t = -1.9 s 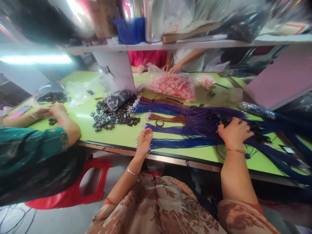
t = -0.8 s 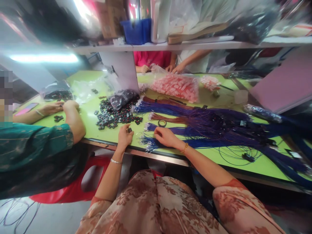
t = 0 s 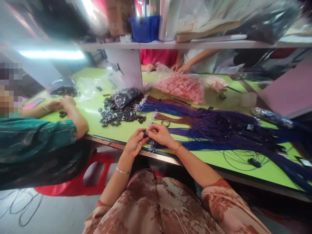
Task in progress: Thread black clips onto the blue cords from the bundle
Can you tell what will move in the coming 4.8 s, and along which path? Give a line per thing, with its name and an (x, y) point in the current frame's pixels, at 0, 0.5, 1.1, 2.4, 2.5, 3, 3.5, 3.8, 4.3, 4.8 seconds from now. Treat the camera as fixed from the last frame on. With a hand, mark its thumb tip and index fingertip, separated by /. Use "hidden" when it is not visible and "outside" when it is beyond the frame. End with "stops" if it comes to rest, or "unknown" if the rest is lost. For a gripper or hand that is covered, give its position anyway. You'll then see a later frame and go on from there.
small black clip: (145, 135) (145, 135) (144, 134) (148, 133) (149, 133) (152, 133) (153, 133) (154, 132) (155, 132) (157, 132)
left hand: (145, 133)/(145, 130) (143, 133)/(144, 129) (146, 132)/(143, 130) (148, 132)/(147, 129) (149, 132)/(148, 129) (152, 130)/(151, 127) (152, 131)/(152, 127) (155, 131)/(152, 127) (157, 131)/(154, 129) (158, 130)/(156, 128)
right hand: (148, 133)/(149, 134) (148, 133)/(148, 134) (148, 135)/(149, 137) (165, 126)/(165, 128) (160, 125)/(160, 127) (157, 131)/(158, 133) (157, 133)/(157, 133) (157, 133)/(157, 134) (158, 134)/(158, 135) (175, 119)/(174, 118)

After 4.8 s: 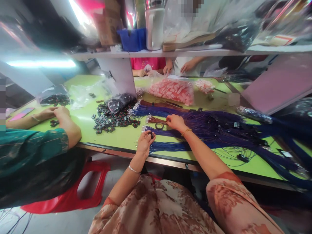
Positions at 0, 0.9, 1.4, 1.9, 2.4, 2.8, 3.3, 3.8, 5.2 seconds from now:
thin brown cord: hidden (176, 116) (173, 120) (174, 128) (174, 129) (174, 130) (173, 130) (173, 130) hidden
left hand: (152, 133)/(150, 132) (152, 134)/(150, 133) (154, 133)/(152, 132) (153, 134)/(152, 131) (153, 134)/(152, 131) (154, 134)/(153, 131) (154, 134)/(153, 132) (154, 133)/(152, 131) (167, 149)/(169, 142)
right hand: (168, 121)/(168, 121) (168, 115)/(169, 116) (156, 119)/(155, 120) (157, 132)/(159, 134) (157, 134)/(157, 135) (156, 135)/(157, 135) (156, 135)/(157, 136) (157, 135)/(158, 135) (192, 99)/(191, 100)

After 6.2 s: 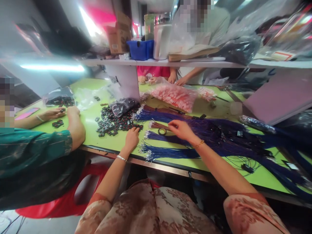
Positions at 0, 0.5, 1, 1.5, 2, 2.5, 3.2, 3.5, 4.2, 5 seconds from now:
small black clip: hidden (135, 134) (137, 138) (143, 143) (145, 143) (145, 143) (145, 144) (147, 143) (149, 142) (152, 142)
left hand: (137, 133)/(140, 130) (137, 136)/(138, 131) (136, 137)/(136, 133) (142, 141)/(143, 137) (144, 141)/(143, 137) (145, 141)/(143, 139) (145, 142)/(144, 140) (147, 142)/(146, 140) (149, 141)/(148, 138) (152, 140)/(150, 137)
right hand: (169, 126)/(168, 126) (159, 147)/(159, 149) (148, 145)/(148, 147) (148, 143)/(150, 144) (149, 143)/(150, 145) (148, 144)/(148, 146) (161, 134)/(162, 137) (168, 136)/(167, 138) (154, 138)/(154, 139) (155, 142)/(157, 143)

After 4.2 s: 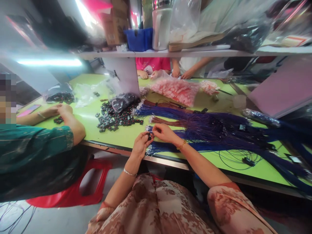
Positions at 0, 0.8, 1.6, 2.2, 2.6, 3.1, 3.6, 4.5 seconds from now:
small black clip: (149, 136) (152, 136) (153, 137) (154, 137) (154, 137) (154, 134) (156, 131) (157, 131)
left hand: (149, 135)/(148, 133) (152, 135)/(150, 132) (154, 134)/(151, 133) (155, 135)/(153, 134) (154, 135)/(152, 134) (154, 133)/(152, 132) (155, 129)/(154, 127) (157, 129)/(155, 127)
right hand: (154, 132)/(154, 134) (155, 136)/(157, 137) (156, 137)/(157, 139) (170, 122)/(170, 123) (171, 121)/(170, 122) (159, 119)/(158, 121) (161, 129)/(163, 131) (160, 130)/(163, 132)

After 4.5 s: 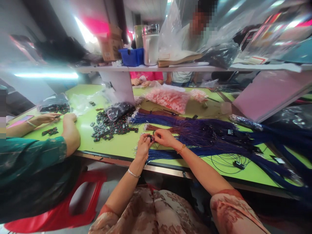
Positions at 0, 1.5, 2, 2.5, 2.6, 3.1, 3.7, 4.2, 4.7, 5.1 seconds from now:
small black clip: (151, 138) (190, 99) hidden hidden hidden hidden hidden hidden hidden hidden
left hand: (151, 136)/(149, 135) (165, 149)/(158, 138) (165, 149)/(158, 139) (165, 149)/(157, 138) (165, 149)/(157, 138) (164, 148)/(157, 138) (148, 142)/(145, 134) (116, 139)/(106, 133) (114, 142)/(116, 137) (118, 141)/(118, 139)
right hand: (155, 137)/(157, 139) (191, 101)/(189, 102) unknown

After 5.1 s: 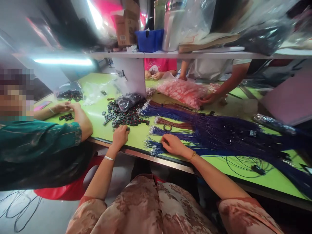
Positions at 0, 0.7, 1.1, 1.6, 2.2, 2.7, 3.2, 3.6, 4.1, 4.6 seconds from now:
small black clip: (128, 129) (143, 137) (150, 137) (153, 136) (152, 137) (150, 138) (151, 138) (153, 139) (156, 137) (159, 137)
left hand: (128, 131)/(128, 130) (143, 133)/(144, 130) (150, 134)/(151, 130) (152, 135)/(152, 132) (153, 134)/(153, 132) (152, 136)/(150, 134) (153, 137)/(152, 134) (154, 138)/(153, 135) (156, 136)/(155, 133) (158, 136)/(158, 132)
right hand: (164, 142)/(163, 144) (154, 137)/(155, 139) (156, 138)/(156, 139) (156, 138)/(158, 139) (155, 139)/(155, 141) (172, 129)/(172, 131) (175, 130)/(175, 131) (170, 130)/(171, 131) (163, 133)/(163, 134) (162, 136)/(165, 139)

